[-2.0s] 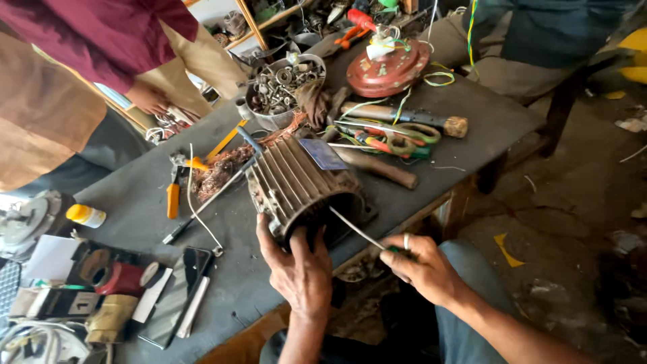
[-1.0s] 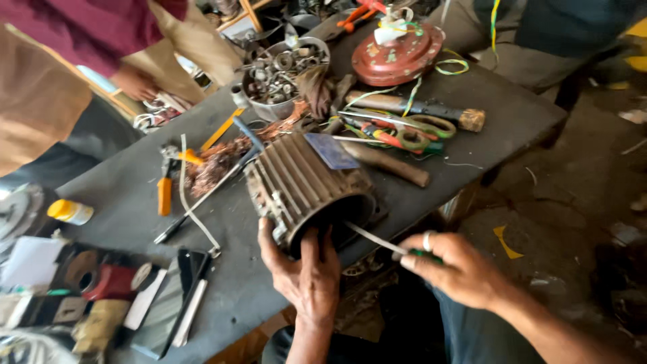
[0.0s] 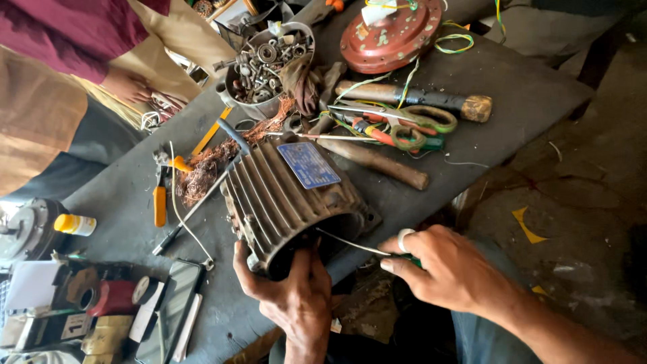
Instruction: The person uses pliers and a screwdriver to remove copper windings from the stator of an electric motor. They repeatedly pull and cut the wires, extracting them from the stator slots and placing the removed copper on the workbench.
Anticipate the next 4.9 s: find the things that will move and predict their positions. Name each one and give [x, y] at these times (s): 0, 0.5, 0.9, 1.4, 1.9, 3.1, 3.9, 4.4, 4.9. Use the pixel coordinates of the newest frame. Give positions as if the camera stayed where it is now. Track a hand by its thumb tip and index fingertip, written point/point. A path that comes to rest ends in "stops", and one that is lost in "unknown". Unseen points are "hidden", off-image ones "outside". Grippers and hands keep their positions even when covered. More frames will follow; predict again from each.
green-handled screwdriver: [389, 255] [391, 254] [388, 251] [379, 257] [349, 266] [381, 260] [386, 255] [378, 247] [366, 249]
left hand: [316, 244]/[309, 239] [307, 242]/[300, 235] [311, 247]/[310, 239] [311, 252]/[308, 245] [307, 258]/[305, 248] [315, 245]/[305, 231] [319, 238]/[304, 234] [315, 240]/[304, 233] [317, 244]/[308, 237]
right hand: [384, 268]/[386, 254] [387, 265]/[381, 249] [393, 262]/[391, 244] [375, 273]/[376, 263] [358, 284]/[358, 271] [377, 271]/[376, 260] [379, 266]/[382, 256] [383, 260]/[380, 245] [369, 259]/[366, 266]

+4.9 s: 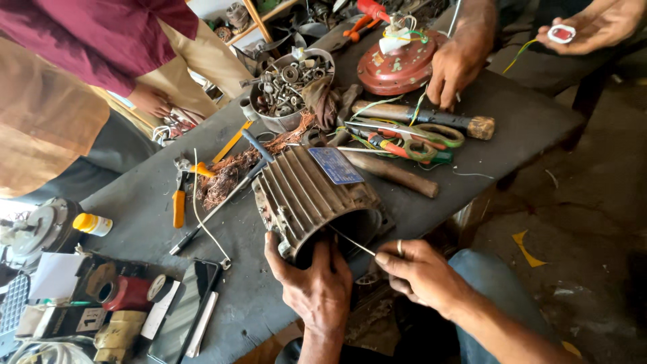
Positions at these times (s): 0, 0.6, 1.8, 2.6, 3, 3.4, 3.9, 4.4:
green-handled screwdriver: [375, 255] [367, 270] [435, 267] [338, 140] stops
red-handled pliers: [384, 144] [384, 144] [384, 144] [384, 144] [379, 141] [472, 139] [395, 282] [388, 251]
left hand: [334, 243]/[326, 235] [335, 245]/[326, 234] [338, 237]/[304, 238] [267, 195]/[218, 189] [286, 123]/[263, 119] [300, 115]/[278, 118] [301, 126]/[285, 136] [299, 127]/[285, 137]
right hand: [380, 262]/[376, 268] [375, 273]/[369, 283] [431, 278]/[423, 270] [431, 124]/[425, 103] [396, 165]/[402, 144] [500, 176]/[489, 170] [440, 323]/[392, 274] [435, 254]/[406, 260]

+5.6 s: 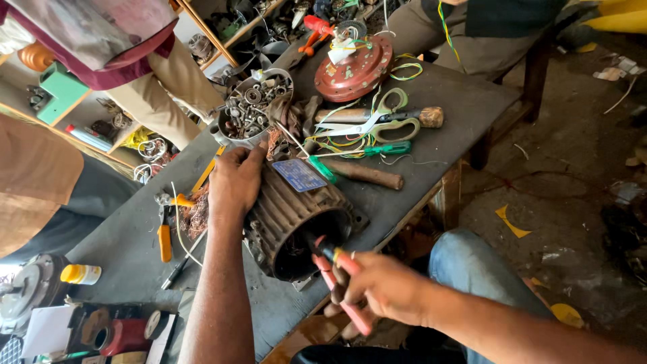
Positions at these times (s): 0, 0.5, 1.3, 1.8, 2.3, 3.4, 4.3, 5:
red-handled pliers: [336, 268] [335, 258] [379, 274] [358, 270] [357, 266] [369, 277] [365, 263] [353, 274]
right hand: [347, 294]/[338, 283] [349, 290]/[346, 278] [414, 318]/[384, 292] [382, 304]/[378, 277] [393, 294]/[386, 273] [408, 305]/[386, 290] [383, 279]/[377, 278] [362, 291]/[361, 289]

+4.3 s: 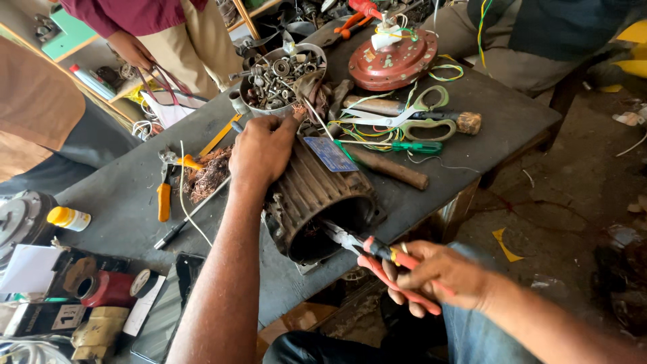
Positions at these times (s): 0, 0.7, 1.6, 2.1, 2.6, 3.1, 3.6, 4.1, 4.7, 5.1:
red-handled pliers: [382, 260] [364, 269] [379, 253] [359, 262] [352, 253] [345, 247] [345, 242] [350, 260] [380, 265] [376, 247]
right hand: [400, 280]/[391, 278] [371, 288]/[371, 286] [425, 251]/[403, 258] [371, 299]/[368, 287] [369, 288]/[356, 266] [363, 278]/[346, 264] [358, 291]/[353, 274] [362, 299]/[348, 245] [396, 305]/[385, 284] [402, 278]/[386, 267]

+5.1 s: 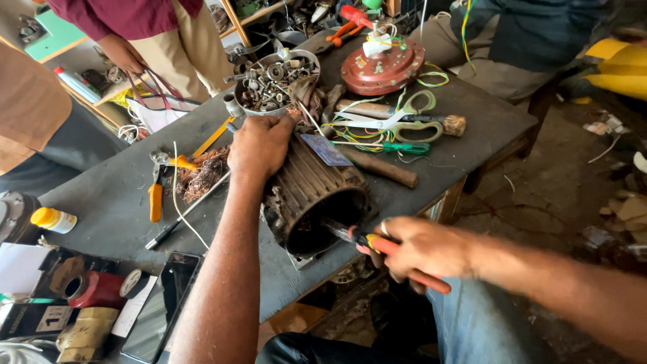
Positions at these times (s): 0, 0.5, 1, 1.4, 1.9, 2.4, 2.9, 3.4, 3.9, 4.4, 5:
red-handled pliers: [370, 242] [377, 262] [357, 272] [354, 272] [355, 276] [353, 276] [352, 273] [349, 272] [347, 266] stops
right hand: [395, 270]/[380, 261] [405, 288]/[377, 271] [391, 286]/[370, 279] [375, 285]/[351, 273] [367, 304]/[357, 291] [353, 311]/[345, 279] [351, 306]/[332, 264] [358, 298]/[352, 284] [351, 287]/[348, 274] [356, 272]/[341, 264] [366, 272]/[344, 269]

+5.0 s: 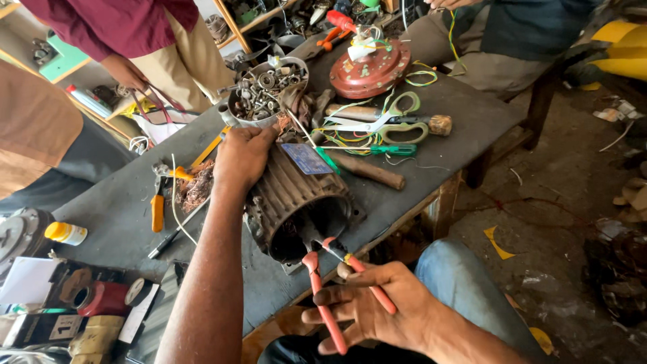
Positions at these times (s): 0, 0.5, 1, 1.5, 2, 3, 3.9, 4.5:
red-handled pliers: [332, 266] [338, 279] [337, 276] [338, 279] [336, 269] [322, 258] [362, 249] [342, 227]
right hand: [350, 274]/[328, 272] [350, 317]/[324, 280] [379, 300]/[357, 291] [333, 317]/[327, 291] [358, 270]/[343, 277] [327, 286]/[312, 258] [396, 293]/[353, 251] [381, 228]/[360, 232]

